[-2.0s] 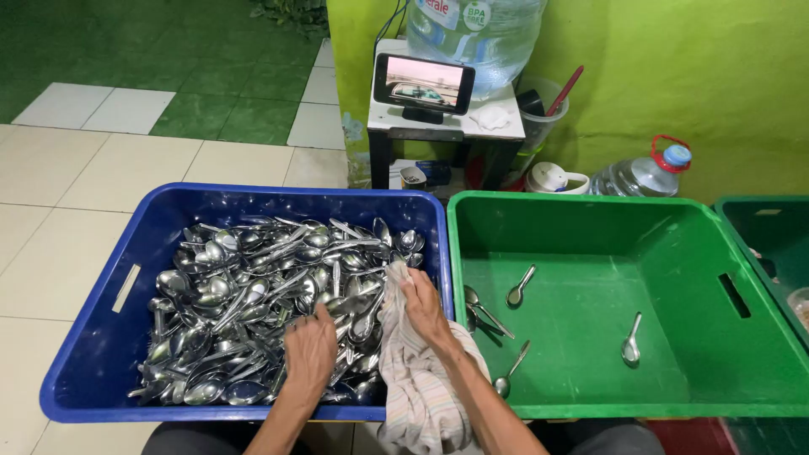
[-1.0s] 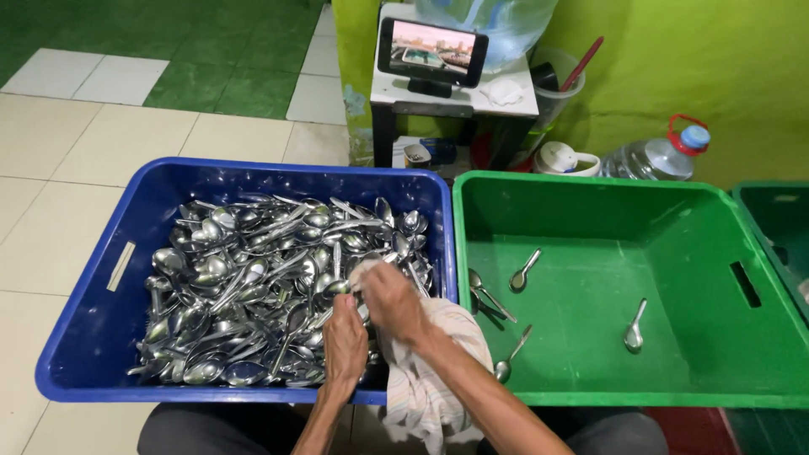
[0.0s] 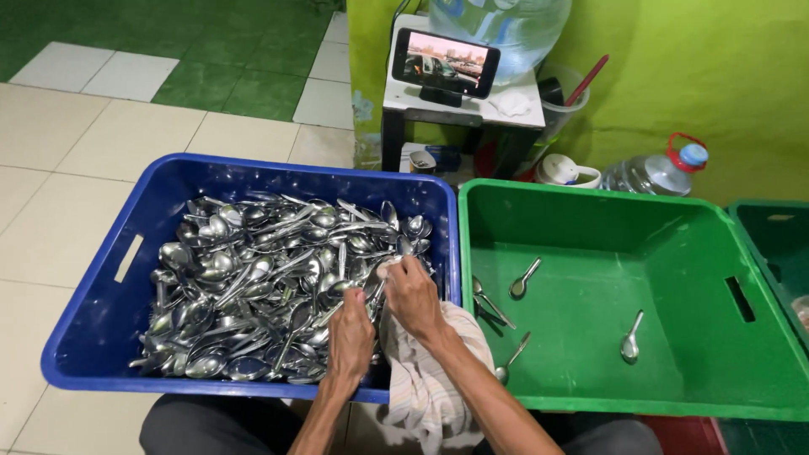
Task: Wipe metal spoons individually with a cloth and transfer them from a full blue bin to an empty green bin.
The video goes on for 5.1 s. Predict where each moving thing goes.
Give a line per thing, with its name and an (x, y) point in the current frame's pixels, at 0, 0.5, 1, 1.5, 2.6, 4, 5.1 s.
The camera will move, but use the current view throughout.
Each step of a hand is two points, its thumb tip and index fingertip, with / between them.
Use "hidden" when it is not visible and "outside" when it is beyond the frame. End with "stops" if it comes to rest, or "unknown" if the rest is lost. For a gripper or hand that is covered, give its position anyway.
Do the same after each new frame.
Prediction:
metal spoon: (375, 291) (375, 292) (382, 279) (381, 277) (362, 278) (343, 279) (343, 290)
left hand: (358, 299)/(365, 301) (370, 303)/(374, 304) (367, 304)/(375, 312) (363, 302)/(371, 305) (360, 252)/(357, 257) (315, 282)/(322, 284) (319, 293)/(327, 293)
right hand: (395, 278)/(389, 273) (388, 281)/(381, 281) (401, 264)/(402, 252) (408, 262)/(414, 241) (369, 304)/(369, 302) (406, 264)/(399, 266) (388, 289)/(376, 258)

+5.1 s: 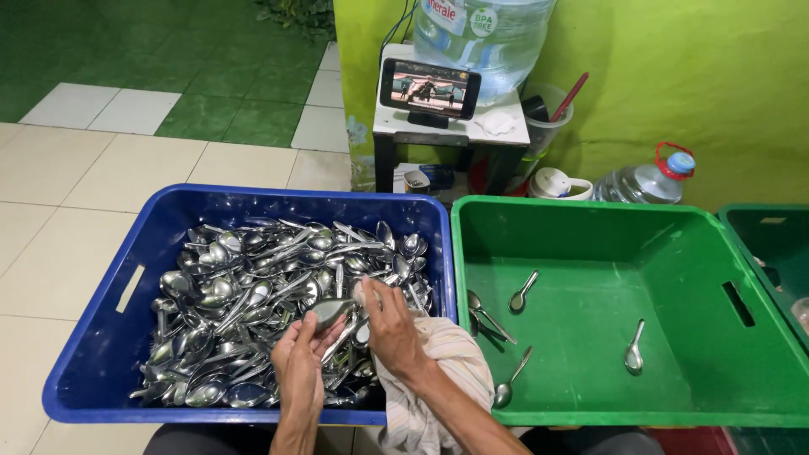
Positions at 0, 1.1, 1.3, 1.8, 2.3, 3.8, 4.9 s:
striped white cloth: (432, 383) (428, 379) (449, 376) (428, 388) (427, 386) (436, 390) (420, 391)
metal spoon: (336, 311) (375, 268) (404, 241) (349, 302) (327, 312) (353, 315) (348, 302)
left hand: (313, 314)/(320, 314) (349, 307)/(359, 289) (405, 347)/(396, 323) (336, 285)/(351, 268) (299, 297)/(313, 281) (358, 313)/(328, 279) (342, 281)/(339, 262)
right hand: (381, 308)/(367, 278) (388, 291)/(379, 285) (415, 265)/(405, 268) (354, 318)/(341, 330) (359, 338)/(349, 339) (373, 318)/(362, 335) (359, 318)/(365, 332)

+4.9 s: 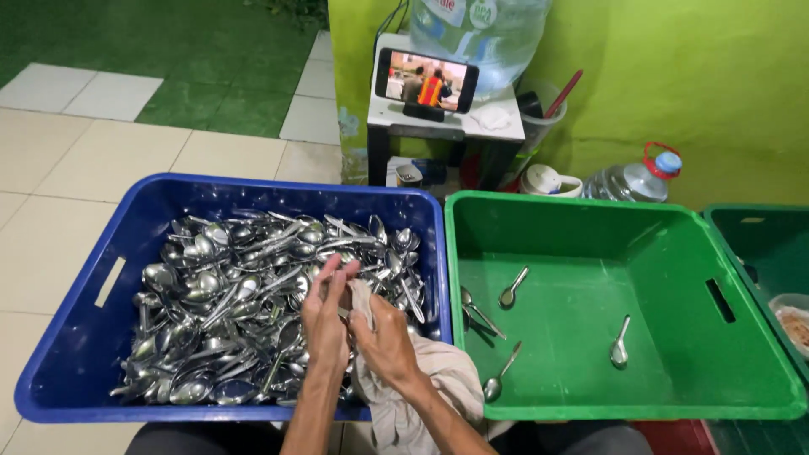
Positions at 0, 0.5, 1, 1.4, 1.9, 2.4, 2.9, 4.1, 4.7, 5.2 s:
striped white cloth: (417, 385) (427, 380) (437, 372) (443, 383) (424, 381) (430, 385) (429, 385) (424, 382) (423, 381) (422, 395)
metal spoon: (346, 296) (409, 267) (468, 240) hidden hidden hidden hidden (482, 353) stops
metal soup spoon: hidden hidden hidden hidden hidden (348, 303) hidden (344, 295) (268, 275) (337, 298)
left hand: (342, 275)/(338, 256) (316, 260)/(344, 250) (354, 252)/(353, 241) (365, 341)/(341, 310) (339, 317)/(335, 316) (332, 294)/(333, 315) (342, 304)/(346, 330) (332, 299)/(332, 305) (243, 268)/(227, 278) (324, 298)/(319, 302)
right hand: (358, 312)/(363, 326) (343, 299)/(338, 282) (479, 259)/(485, 255) (464, 287)/(475, 302) (403, 270)/(402, 260) (361, 294)/(358, 288) (358, 304)/(359, 306) (371, 310)/(356, 289) (383, 318)/(378, 319) (349, 316)/(341, 315)

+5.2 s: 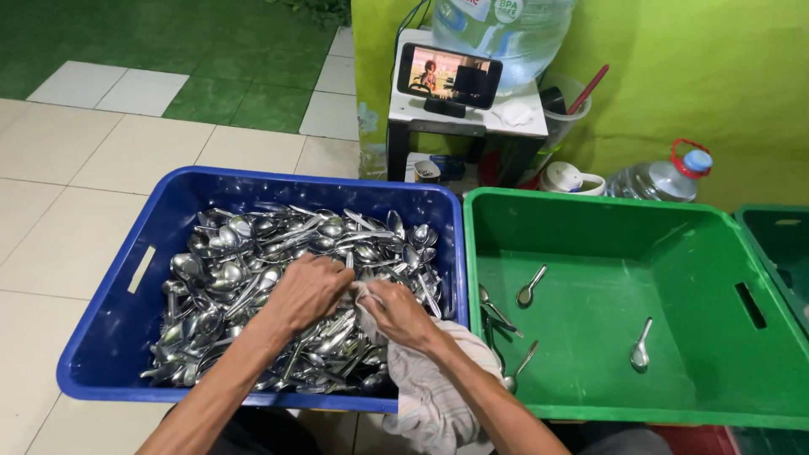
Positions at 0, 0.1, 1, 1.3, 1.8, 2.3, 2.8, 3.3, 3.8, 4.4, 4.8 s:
metal soup spoon: (354, 286) (355, 285) (392, 235) (363, 253) (377, 262) (373, 285) (370, 283) (377, 289) (383, 295) (375, 318) (373, 307)
left hand: (341, 285)/(337, 289) (341, 290)/(338, 291) (390, 295)/(387, 286) (376, 265)/(396, 256) (369, 288)/(381, 299) (368, 299)/(379, 318) (354, 296)/(369, 305) (365, 301)/(371, 315) (377, 318)/(376, 325) (363, 283)/(391, 285) (343, 283)/(372, 270)
right hand: (366, 304)/(358, 302) (373, 307)/(372, 309) (413, 260)/(403, 264) (386, 284)/(375, 291) (379, 281)/(381, 282) (375, 292)/(381, 293) (404, 271)/(400, 276) (379, 283)/(376, 273) (393, 266)/(385, 273) (379, 282)/(383, 291) (391, 274)/(382, 278)

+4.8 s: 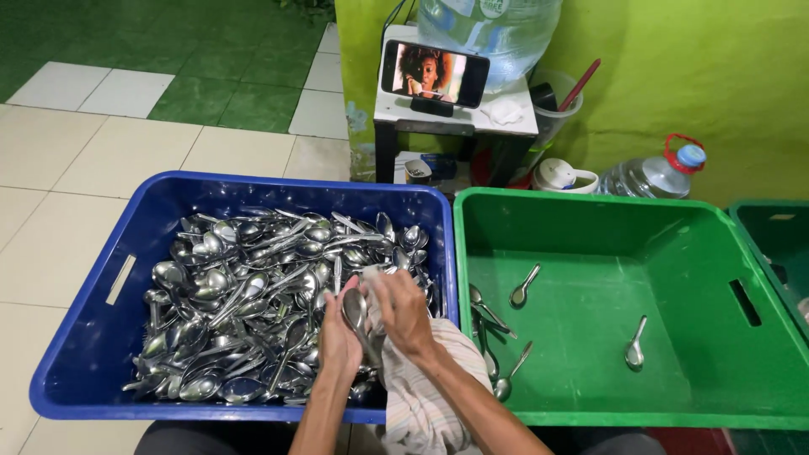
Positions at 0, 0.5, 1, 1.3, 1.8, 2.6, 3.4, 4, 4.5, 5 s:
striped white cloth: (430, 383) (431, 386) (427, 386) (427, 388) (426, 389) (427, 390) (451, 375) (428, 370) (425, 380) (425, 380)
metal soup spoon: (358, 317) (323, 306) (328, 300) (323, 298) (330, 305) (320, 292) hidden hidden hidden hidden
long-handled metal spoon: hidden hidden hidden hidden hidden hidden hidden hidden (339, 302) (359, 300)
left hand: (325, 294)/(356, 279) (296, 285)/(318, 274) (297, 293)/(297, 286) (302, 292)/(304, 291) (304, 272)/(333, 264) (289, 260)/(324, 262) (395, 284)/(398, 283) (337, 303)/(330, 303) (324, 326)/(336, 339) (338, 331)/(348, 348)
right hand: (374, 284)/(365, 288) (341, 356)/(333, 340) (388, 284)/(391, 294) (350, 316)/(352, 296) (353, 325)/(366, 348) (354, 323)/(360, 313) (473, 299)/(489, 316) (439, 256)/(430, 238) (383, 270)/(378, 260) (382, 265)/(374, 264)

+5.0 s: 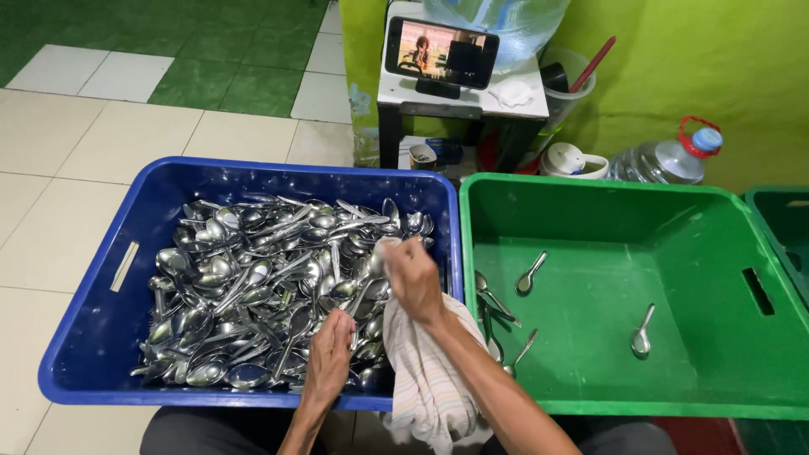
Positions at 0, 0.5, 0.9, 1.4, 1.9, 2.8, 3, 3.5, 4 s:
long-handled metal spoon: (364, 287) (373, 291) (376, 307) (359, 300) (368, 300) (378, 256) (382, 252) (366, 261) (323, 303)
left hand: (343, 318)/(353, 334) (348, 323)/(357, 337) (369, 331)/(363, 325) (349, 321)/(359, 334) (358, 325)/(363, 340) (369, 297)/(374, 318) (373, 297)/(379, 313) (349, 287)/(363, 283) (277, 230)/(308, 247)
right hand: (387, 252)/(379, 251) (403, 249)/(398, 244) (403, 267)/(396, 263) (374, 276)/(377, 282) (390, 262)/(386, 263) (385, 274)/(368, 291) (374, 282)/(364, 287) (358, 292)/(359, 300) (351, 323)/(349, 340)

